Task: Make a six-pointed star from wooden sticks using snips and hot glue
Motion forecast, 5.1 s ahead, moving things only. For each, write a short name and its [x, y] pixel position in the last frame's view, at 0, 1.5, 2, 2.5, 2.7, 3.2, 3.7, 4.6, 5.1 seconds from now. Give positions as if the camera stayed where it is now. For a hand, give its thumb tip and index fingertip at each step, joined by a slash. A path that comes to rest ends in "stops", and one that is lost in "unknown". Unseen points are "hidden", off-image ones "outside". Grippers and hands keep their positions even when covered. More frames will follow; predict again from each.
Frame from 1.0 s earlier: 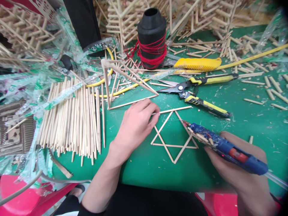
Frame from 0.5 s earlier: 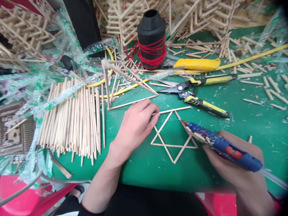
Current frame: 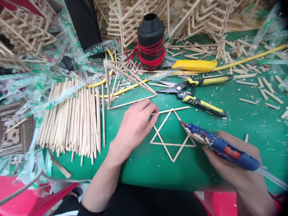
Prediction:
blue hot glue gun: [222, 147] [226, 148] [241, 141] [260, 133] stops
wooden stick: [170, 110] [170, 110] [174, 110] [178, 116] [178, 119] [175, 120] stops
left hand: [156, 112]/[158, 115] [155, 112]/[157, 115] [155, 111]/[158, 112] [159, 116]/[162, 117] [161, 118]/[162, 118] [160, 119]/[161, 120] [160, 119]/[160, 120] [159, 117]/[159, 117] [155, 116]/[156, 118]

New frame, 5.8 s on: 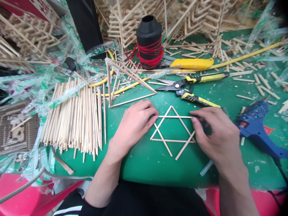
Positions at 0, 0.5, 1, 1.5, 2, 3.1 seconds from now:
wooden stick: [188, 142] [188, 142] [184, 138] stops
left hand: [157, 115]/[158, 117] [161, 138]/[158, 118] [173, 154]/[172, 127] [171, 152]/[174, 128] [171, 151]/[173, 128] [169, 152]/[174, 129]
right hand: [194, 120]/[190, 114] [196, 148]/[192, 137] [186, 142]/[183, 134] [186, 142]/[184, 133] stops

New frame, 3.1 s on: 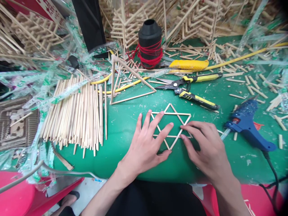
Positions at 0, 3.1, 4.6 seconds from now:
blue hot glue gun: [246, 122] [242, 144] hidden
wooden stick: [181, 132] [183, 128] [179, 126]
left hand: [167, 147]/[173, 124] [180, 131]/[177, 136] [176, 128]/[173, 136]
right hand: [184, 135]/[181, 128] [208, 149]/[215, 155] unknown

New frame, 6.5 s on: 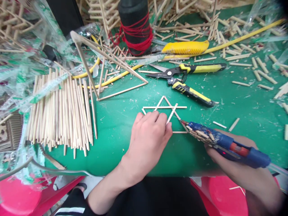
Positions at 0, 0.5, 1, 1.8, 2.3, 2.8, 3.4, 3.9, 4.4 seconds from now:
blue hot glue gun: [227, 144] [227, 145] [224, 153] [224, 158] [223, 158] [223, 158] [220, 159] [251, 131] hidden
wooden stick: [168, 121] [168, 121] [168, 121] [167, 121] [167, 121] [166, 121] [164, 120] [124, 104] [114, 70]
left hand: [167, 123]/[164, 130] [167, 123]/[163, 130] [166, 122]/[163, 130] [165, 122]/[162, 130] [166, 122]/[163, 130] [165, 122]/[162, 130] [162, 122]/[159, 130] [129, 109]/[128, 116] [118, 70]/[117, 84]
right hand: [205, 145]/[220, 155] [206, 147]/[221, 158] [203, 152]/[217, 162] [204, 159]/[212, 166] [203, 158]/[216, 168] [204, 157]/[213, 165] [204, 158]/[216, 167] unknown

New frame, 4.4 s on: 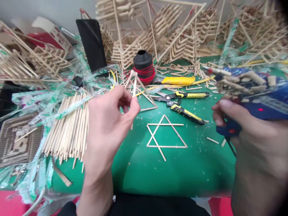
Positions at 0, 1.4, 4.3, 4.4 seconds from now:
blue hot glue gun: [256, 96] [224, 116] [228, 111] [239, 117]
wooden stick: [134, 101] [153, 105] [153, 104] [152, 115]
left hand: [136, 101]/[135, 110] [150, 107]/[149, 108] [144, 106]/[147, 117] [144, 117]/[148, 125]
right hand: [214, 103]/[224, 103] [193, 124]/[202, 130] [201, 115]/[209, 117] [211, 119]/[222, 118]

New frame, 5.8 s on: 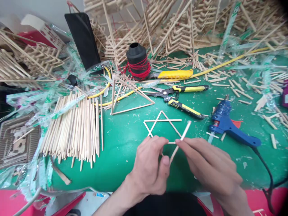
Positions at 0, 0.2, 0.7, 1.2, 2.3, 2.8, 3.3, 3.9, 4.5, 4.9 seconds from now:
wooden stick: [179, 143] [193, 142] [178, 142] [178, 142] [175, 139] stops
wooden stick: [152, 137] [153, 140] [139, 136] stops
left hand: [167, 155]/[172, 145] [154, 140]/[157, 142] [159, 154]/[159, 148] [172, 166]/[174, 164] [172, 159]/[173, 158] [173, 161]/[174, 158] [173, 160]/[174, 158] [176, 160]/[174, 159] [177, 158]/[176, 158] [177, 158]/[175, 158]
right hand: [187, 154]/[174, 144] [197, 152]/[186, 143] [188, 151]/[174, 141] [185, 151]/[176, 143] [182, 145]/[176, 138] [182, 145]/[175, 139] [187, 145]/[180, 139] [185, 146]/[178, 138] [184, 146]/[177, 138] [185, 145]/[179, 136]

